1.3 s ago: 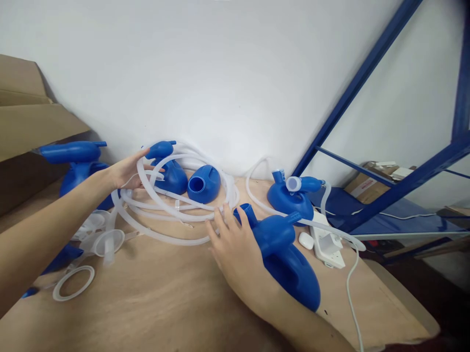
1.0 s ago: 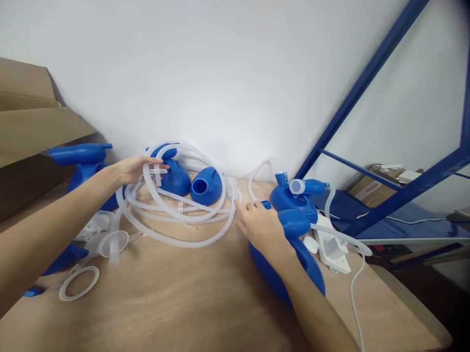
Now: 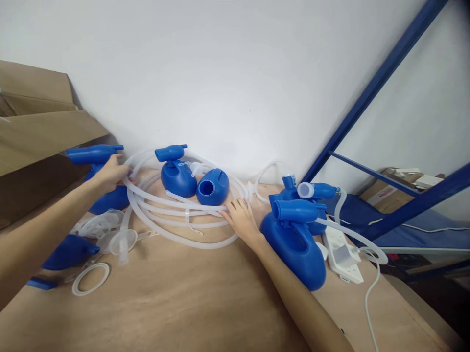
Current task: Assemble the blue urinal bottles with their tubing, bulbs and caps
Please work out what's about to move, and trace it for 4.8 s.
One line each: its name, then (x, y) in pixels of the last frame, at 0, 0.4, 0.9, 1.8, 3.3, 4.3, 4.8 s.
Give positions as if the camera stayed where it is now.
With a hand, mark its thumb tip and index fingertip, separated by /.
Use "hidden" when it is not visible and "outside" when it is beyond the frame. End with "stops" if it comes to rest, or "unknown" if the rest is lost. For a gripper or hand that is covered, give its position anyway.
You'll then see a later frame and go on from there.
blue urinal bottle with funnel: (295, 250) (295, 250) (295, 250) (273, 231) hidden (256, 199) (256, 199)
blue urinal bottle: (295, 196) (295, 196) (295, 196) (295, 196) (295, 196) (298, 210) (292, 233)
blue funnel receiver with hook: (322, 191) (322, 191) (322, 191) (322, 191) (322, 191) (320, 191) (310, 203)
translucent tube with bulb: (330, 224) (330, 224) (330, 224) (330, 224) (330, 224) (310, 231) (331, 230)
translucent cap with tether: (304, 191) (304, 191) (304, 191) (304, 191) (304, 191) (306, 192) (293, 200)
left hand: (141, 164)/(137, 162) (141, 186)/(129, 182) (156, 191)/(137, 193) (182, 235)/(191, 222) (219, 301)/(232, 271) (243, 263)/(249, 245) (303, 197)/(288, 192)
right hand: (221, 211)/(224, 208) (222, 205)/(220, 199) (241, 217)/(239, 207) (271, 209)/(274, 206) unknown

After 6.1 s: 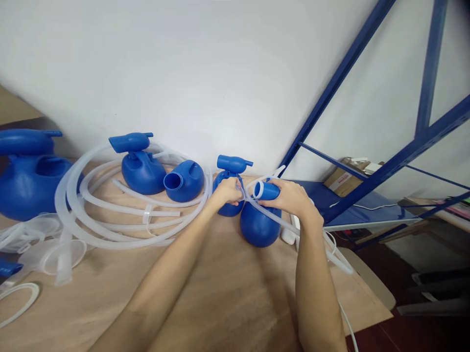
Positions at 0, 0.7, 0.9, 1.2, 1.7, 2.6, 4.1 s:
blue urinal bottle: (261, 223) (260, 224) (262, 225) (262, 225) (267, 225) (268, 224) (276, 240)
blue funnel receiver with hook: (269, 191) (271, 193) (273, 193) (272, 195) (284, 199) (279, 197) (292, 215)
translucent tube with bulb: (283, 222) (283, 223) (283, 223) (283, 223) (285, 224) (288, 224) (282, 241)
white plastic collar ring: (258, 190) (261, 189) (261, 190) (245, 192) (212, 216) stops
left hand: (247, 193)/(243, 191) (262, 197)/(259, 195) (268, 198)/(262, 200) (245, 204)/(238, 203) (226, 217)/(221, 213) (277, 212)/(273, 188) (266, 195)/(268, 183)
right hand: (258, 200)/(262, 184) (264, 202)/(264, 185) (264, 203)/(263, 186) (266, 205)/(263, 188) (280, 212)/(277, 192) (269, 186)/(274, 187) (263, 192)/(266, 189)

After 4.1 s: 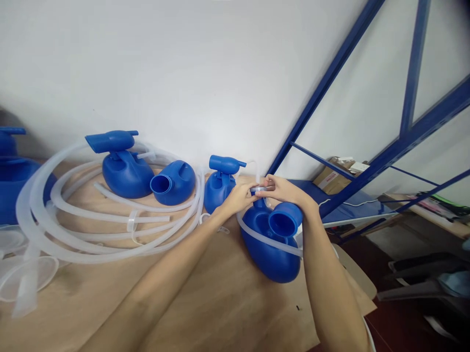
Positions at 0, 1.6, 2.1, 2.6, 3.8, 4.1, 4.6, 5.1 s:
blue urinal bottle: (270, 246) (268, 233) (265, 232) (263, 233) (261, 237) (260, 239) (261, 240) (257, 227)
blue funnel receiver with hook: (286, 219) (277, 237) (283, 247) (285, 253) (291, 262) (289, 253) (291, 253) (298, 258)
translucent tube with bulb: (275, 244) (274, 261) (256, 252) (257, 255) (259, 266) stops
thin white ring: hidden hidden (253, 198) (253, 198) (237, 190) (228, 199) (208, 220) (208, 220)
left hand: (259, 196)/(260, 184) (260, 197)/(257, 193) (245, 180)/(246, 176) (254, 192)/(257, 187) (254, 193)/(246, 199) (217, 208)/(209, 207) (244, 233)/(238, 224) (294, 270)/(299, 255)

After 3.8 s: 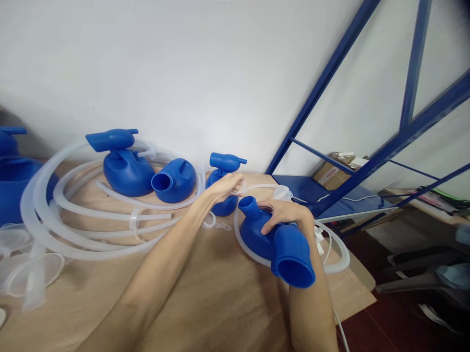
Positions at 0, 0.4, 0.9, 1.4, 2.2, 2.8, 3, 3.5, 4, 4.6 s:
blue urinal bottle: (263, 233) (262, 234) (263, 235) (258, 223) (270, 235) stops
blue funnel receiver with hook: (292, 256) (291, 247) (293, 247) (300, 251) (231, 164) (226, 159) (225, 159) (238, 164) (233, 164) (191, 133)
translucent tube with bulb: (261, 259) (261, 259) (261, 259) (261, 259) (274, 263) (275, 258) (276, 258) (277, 256) (272, 251) (283, 251)
thin white ring: (238, 187) (227, 198) (211, 215) stops
left hand: (255, 190)/(247, 196) (219, 204)/(210, 204) (246, 229)/(240, 220) (296, 263)/(301, 249) (230, 143)/(229, 145) (219, 133)/(221, 136) (218, 134)/(220, 137) (234, 135)/(231, 141) (225, 128)/(229, 139) (233, 157)/(231, 137)
right hand: (261, 233)/(243, 211) (256, 222)/(243, 207) (255, 219)/(245, 197) (256, 212)/(249, 192) (258, 184)/(250, 174) (249, 183)/(249, 165) (248, 181)/(249, 167) (243, 188)/(248, 154) (227, 188)/(245, 178) (296, 166)/(306, 187)

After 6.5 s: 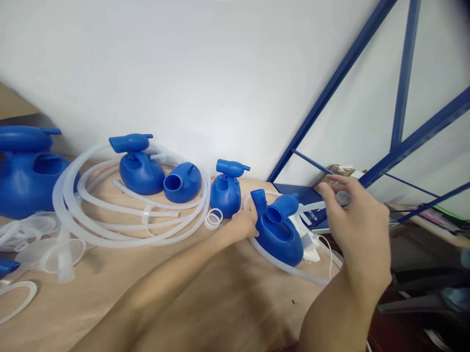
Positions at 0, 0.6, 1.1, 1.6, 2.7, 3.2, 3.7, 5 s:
blue urinal bottle: (279, 238) (279, 238) (279, 238) (279, 238) (279, 238) (279, 238) (279, 238) (260, 223)
blue funnel receiver with hook: (283, 207) (283, 207) (283, 207) (283, 207) (283, 207) (283, 207) (283, 207) (273, 196)
translucent tube with bulb: (275, 261) (247, 213) (113, 255) (36, 310) (47, 348) (92, 287) (102, 292) (126, 237)
left hand: (260, 230)/(254, 218) (220, 132)/(221, 117) (92, 64)/(80, 58) (85, 146)/(80, 148) (160, 192)/(153, 186) (152, 144)/(144, 150) (211, 187)/(211, 177) (128, 228)/(137, 226)
right hand: (325, 186)/(326, 178) (296, 183)/(298, 179) (302, 202)/(309, 200) (269, 201)/(271, 203) (221, 223)/(232, 228) (195, 192)/(205, 176) (200, 224)/(197, 218) (259, 225)/(280, 204)

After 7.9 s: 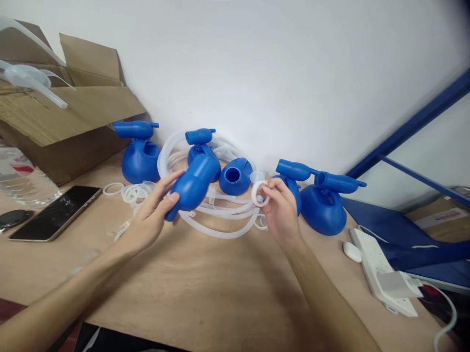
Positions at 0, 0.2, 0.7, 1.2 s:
white plastic collar ring: (260, 194) (242, 182) (230, 182) (221, 188)
blue funnel receiver with hook: (194, 184) (216, 192) (214, 201) (202, 200)
left hand: (174, 192)/(180, 171) (200, 191)/(206, 177) (197, 204)/(206, 187) (200, 214)/(199, 186)
right hand: (260, 189)/(268, 192) (246, 169)/(251, 177) (232, 174)/(225, 174) (229, 186)/(215, 177)

